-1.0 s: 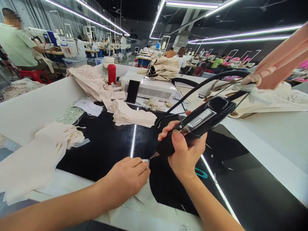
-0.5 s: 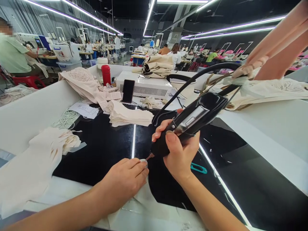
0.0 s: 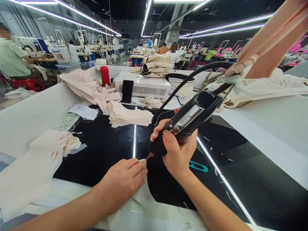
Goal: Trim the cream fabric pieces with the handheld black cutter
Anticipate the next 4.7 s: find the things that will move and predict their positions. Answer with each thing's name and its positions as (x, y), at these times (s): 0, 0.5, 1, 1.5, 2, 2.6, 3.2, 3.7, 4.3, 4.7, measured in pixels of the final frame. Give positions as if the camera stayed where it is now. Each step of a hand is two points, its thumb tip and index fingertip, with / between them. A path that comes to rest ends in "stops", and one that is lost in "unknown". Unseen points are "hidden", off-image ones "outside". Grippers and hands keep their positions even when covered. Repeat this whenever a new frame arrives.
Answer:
black handheld cutter: (185, 122) (190, 119) (184, 122) (181, 121) (179, 121) (202, 122) (198, 130) stops
cream fabric piece: (140, 194) (138, 193) (139, 194) (139, 194) (138, 193) (116, 172) (115, 160) stops
left hand: (145, 176)/(147, 169) (145, 175)/(146, 168) (144, 175)/(147, 169) (142, 176)/(146, 170) (142, 174)/(146, 168) (126, 160)/(131, 153) (144, 184)/(146, 176) (142, 182)/(143, 172) stops
right hand: (160, 130)/(174, 122) (164, 126)/(176, 120) (159, 128)/(172, 124) (156, 128)/(169, 125) (154, 130)/(166, 124) (171, 129)/(184, 122) (170, 140)/(181, 130) stops

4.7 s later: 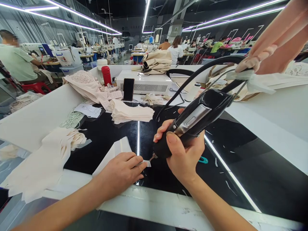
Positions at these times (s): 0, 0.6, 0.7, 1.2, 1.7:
black handheld cutter: (192, 121) (199, 123) (198, 126) (197, 126) (201, 128)
left hand: (144, 174)/(147, 164) (143, 174)/(146, 164) (143, 173)/(146, 164) (140, 177)/(145, 171) (138, 170)/(140, 164)
right hand: (165, 131)/(176, 123) (169, 132)/(180, 125) (169, 135)/(180, 126) (167, 136)/(179, 129) (170, 138)/(182, 127)

